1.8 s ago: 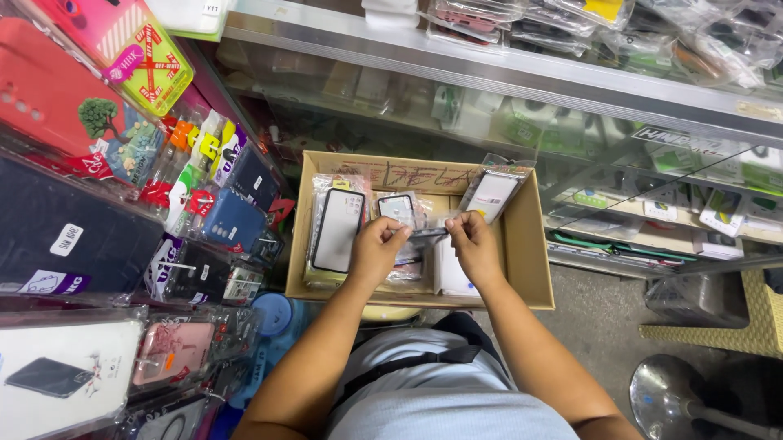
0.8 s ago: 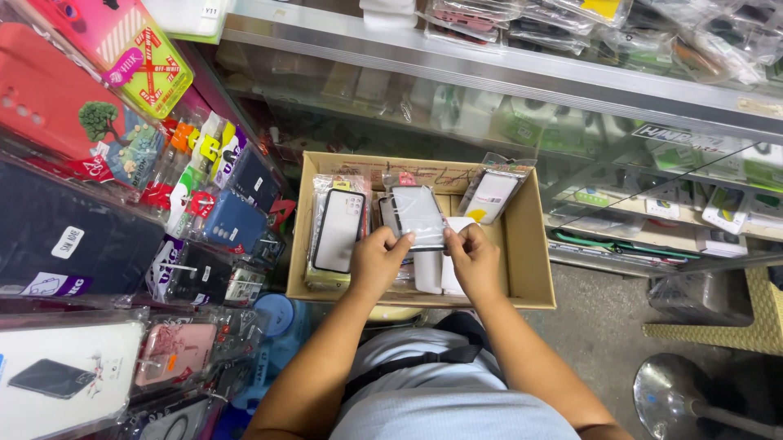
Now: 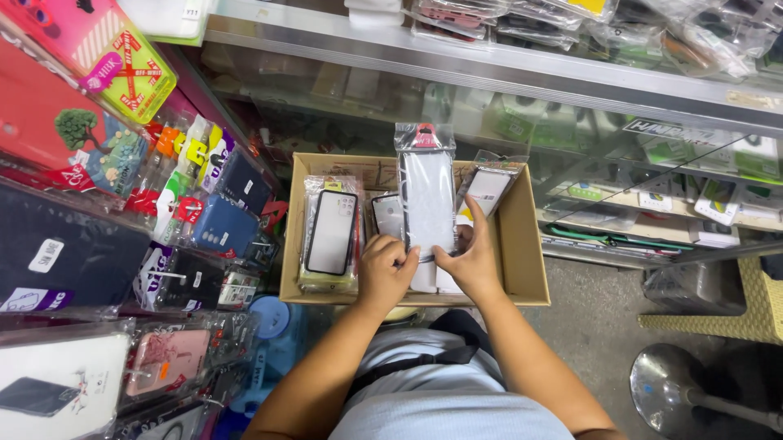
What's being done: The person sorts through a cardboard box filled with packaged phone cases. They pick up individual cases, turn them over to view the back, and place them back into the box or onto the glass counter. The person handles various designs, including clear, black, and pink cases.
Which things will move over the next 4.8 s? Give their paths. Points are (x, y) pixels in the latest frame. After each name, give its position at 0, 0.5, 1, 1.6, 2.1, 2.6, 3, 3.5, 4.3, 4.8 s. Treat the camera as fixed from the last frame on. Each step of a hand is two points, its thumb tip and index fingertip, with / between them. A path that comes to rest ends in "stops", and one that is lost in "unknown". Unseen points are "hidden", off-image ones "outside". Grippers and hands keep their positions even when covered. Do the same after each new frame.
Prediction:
black-rimmed case in red-tabbed bag: (428, 199) (476, 214) (507, 187) (493, 192) stops
black-rimmed clear phone case: (387, 216) (387, 216) (387, 216) (387, 216) (387, 216) (401, 228) (401, 224) (420, 223) (413, 232) (425, 253)
clear plastic sleeve: hidden hidden hidden hidden hidden (408, 228) (407, 226) (418, 219) (407, 227) (417, 267)
white foam insert: hidden hidden hidden hidden (467, 244) (464, 245) (467, 232) (470, 227) (413, 232) (426, 253)
left hand: (417, 250)/(399, 264) (454, 249)/(446, 236) (487, 201)/(481, 191) (436, 226)/(421, 216) (453, 270)/(445, 236) (411, 248)/(376, 223) (395, 235)/(386, 230) (413, 238)/(409, 221) (402, 256)/(401, 234) (404, 265)/(411, 248)
right hand: (434, 251)/(470, 199) (486, 251)/(492, 226) (503, 224)/(511, 194) (484, 230)/(493, 208) (479, 248)/(489, 224) (460, 260)/(472, 253) (465, 254)/(477, 256) (440, 238)/(453, 242) (431, 266)/(423, 243) (456, 222)/(460, 206)

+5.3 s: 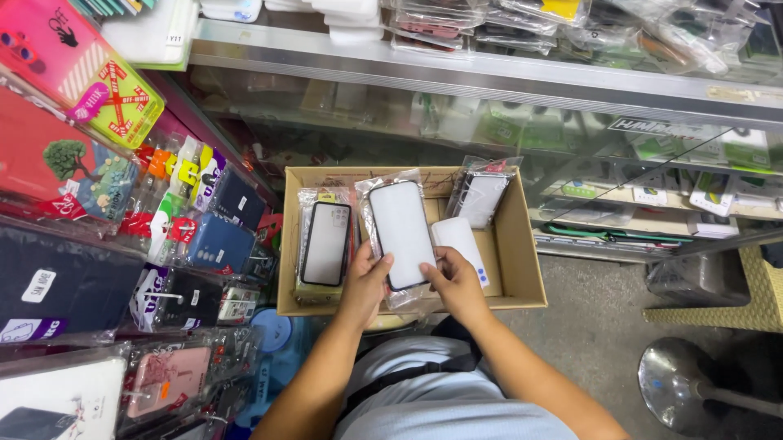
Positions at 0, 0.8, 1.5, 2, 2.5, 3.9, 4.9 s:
black-rimmed clear phone case: (403, 235) (431, 234) (435, 240) (412, 260) (412, 245) (400, 232) (400, 254)
clear plastic sleeve: (398, 238) (330, 214) (325, 205) (333, 181) (397, 209) (396, 223) (398, 249)
white foam insert: (403, 235) (431, 234) (435, 240) (412, 260) (411, 245) (400, 232) (400, 254)
left hand: (391, 255)/(390, 236) (369, 225)/(365, 211) (368, 219)/(368, 203) (371, 210)/(386, 200) (404, 234)/(424, 230) (402, 271)/(404, 245) (392, 278)/(368, 247)
right hand: (422, 268)/(427, 257) (457, 257)/(454, 247) (459, 261)/(456, 252) (443, 273)/(437, 267) (426, 296)/(453, 230) (433, 273)/(433, 265) (427, 281)/(425, 272)

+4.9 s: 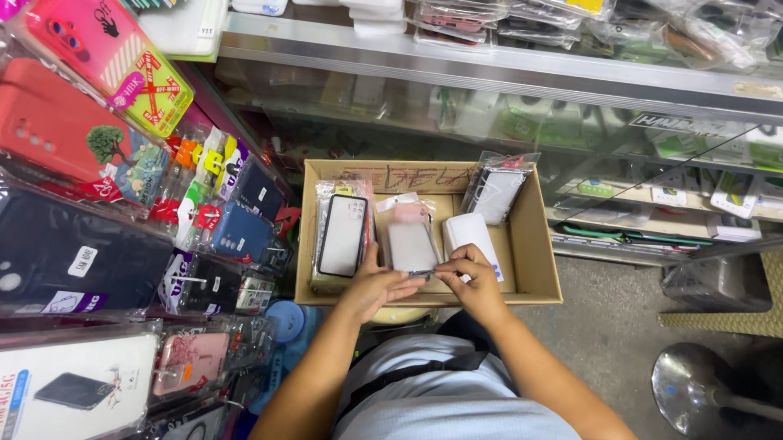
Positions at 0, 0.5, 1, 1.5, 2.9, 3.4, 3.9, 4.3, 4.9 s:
black-rimmed clear phone case: (411, 248) (423, 272) (422, 273) (421, 262) (418, 237) (405, 237) (444, 249) (490, 250) (499, 207)
clear plastic sleeve: (410, 243) (423, 272) (422, 274) (421, 261) (417, 232) (403, 233) (444, 242) (492, 242) (501, 202)
white foam insert: (411, 248) (415, 253) (418, 258) (421, 262) (418, 237) (405, 237) (444, 249) (490, 250) (499, 207)
left hand: (403, 272)/(380, 241) (405, 279)/(409, 273) (401, 275)/(400, 272) (412, 285)/(403, 287) (407, 270)/(400, 287) (411, 269)/(380, 246) (439, 287)/(431, 272) (470, 280)/(457, 264) (492, 295)/(485, 272)
right hand: (437, 276)/(436, 267) (448, 271)/(450, 270) (448, 270)/(451, 273) (451, 272)/(456, 280) (455, 266)/(464, 278) (437, 267)/(448, 275) (453, 279)/(470, 225) (516, 238)/(526, 233) (516, 199)/(533, 192)

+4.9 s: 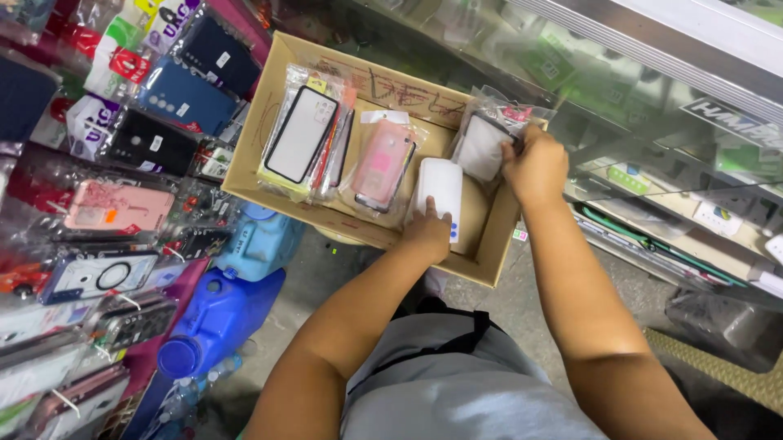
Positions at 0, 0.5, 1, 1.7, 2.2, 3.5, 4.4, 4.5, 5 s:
cardboard box: (387, 156) (372, 152) (362, 186) (306, 196) (260, 187) (296, 181) stops
black-rimmed clear phone case: (483, 148) (478, 147) (448, 152) (325, 113) (259, 97) (309, 81) stops
clear plastic sleeve: (487, 142) (481, 140) (449, 144) (323, 106) (255, 91) (306, 75) stops
pink phone case: (382, 163) (382, 163) (382, 163) (382, 163) (382, 163) (321, 184) (311, 173) (302, 175) (290, 177)
clear sleeve with white header: (382, 154) (382, 154) (382, 154) (382, 154) (382, 154) (382, 154) (287, 187) (280, 190) (281, 190)
white foam insert: (483, 148) (478, 147) (448, 152) (325, 113) (259, 97) (309, 81) stops
white insert with blue dots: (438, 198) (438, 198) (438, 198) (438, 198) (438, 198) (438, 198) (360, 157) (358, 158) (349, 161)
left hand: (442, 240)/(447, 215) (449, 239)/(437, 207) (455, 238)/(433, 223) (363, 275)/(367, 241) (323, 245)/(336, 221) (326, 189)/(309, 207) (309, 183)/(280, 189) (299, 186)/(257, 208) (281, 197)/(285, 190)
right hand: (502, 143)/(523, 141) (507, 139)/(524, 134) (474, 138)/(487, 118) (354, 91)/(357, 73) (294, 72)/(290, 50) (372, 163)/(356, 125) (384, 155)/(366, 143) (376, 164)/(362, 137) (378, 165)/(360, 141)

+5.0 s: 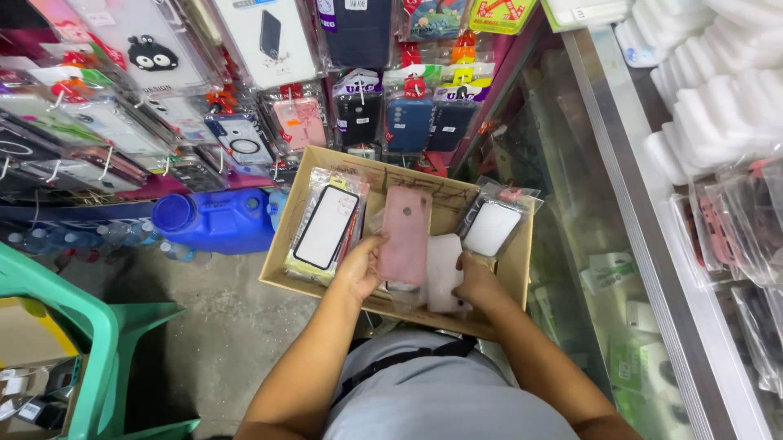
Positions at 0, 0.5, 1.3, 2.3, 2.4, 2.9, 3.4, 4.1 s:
pink phone case: (405, 236) (372, 228) (370, 232) (395, 242) (388, 238) (408, 249) (418, 243) (427, 221)
clear sleeve with white header: (395, 242) (373, 241) (368, 241) (388, 251) (386, 250) (399, 250) (404, 239) (395, 208)
white insert with blue dots: (445, 271) (452, 247) hidden hidden hidden hidden hidden hidden
white foam insert: hidden hidden (452, 270) (452, 239) (468, 247) (450, 291) stops
left hand: (385, 239)/(392, 237) (354, 235)/(358, 223) (352, 239)/(357, 224) (382, 239)/(385, 235) (373, 235)/(375, 230) (391, 242)/(397, 238) (414, 264)/(405, 231) (408, 244)/(397, 214)
right hand: (455, 292)/(463, 265) (471, 274)/(455, 248) (462, 265)/(467, 259) (471, 230)/(471, 227) (490, 232)/(492, 231) (440, 234)/(437, 225) (442, 224)/(441, 224) (440, 244)/(443, 239)

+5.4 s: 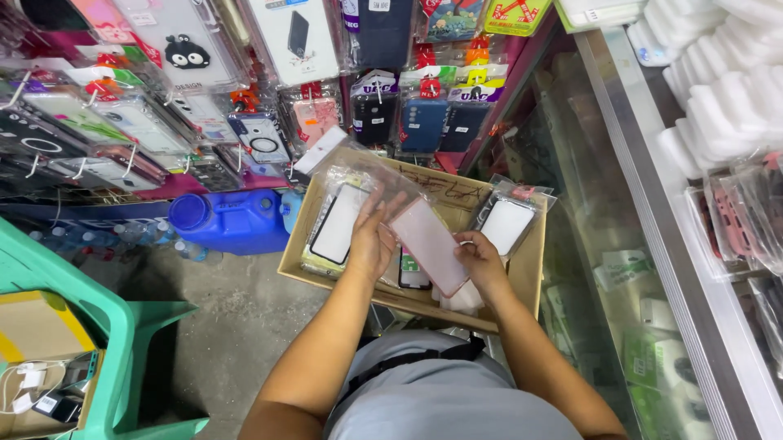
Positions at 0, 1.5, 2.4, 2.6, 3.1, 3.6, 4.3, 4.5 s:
pink phone case: (429, 246) (407, 223) (390, 229) (388, 225) (390, 221) (387, 224) (395, 243) (394, 244)
clear sleeve with white header: (357, 180) (402, 210) (387, 223) (387, 219) (388, 217) (386, 221) (395, 243) (394, 244)
left hand: (383, 208)/(383, 183) (399, 239)/(413, 231) (382, 238)/(391, 225) (385, 239)/(392, 225) (401, 262)/(395, 215) (383, 258)/(390, 219) (376, 250)/(374, 237) (369, 249)/(369, 235)
right hand: (457, 248)/(455, 240) (424, 272)/(435, 244) (430, 261)/(430, 254) (416, 279)/(418, 252) (422, 285)/(422, 246) (426, 260)/(428, 247) (421, 243)/(424, 239) (418, 244)/(420, 240)

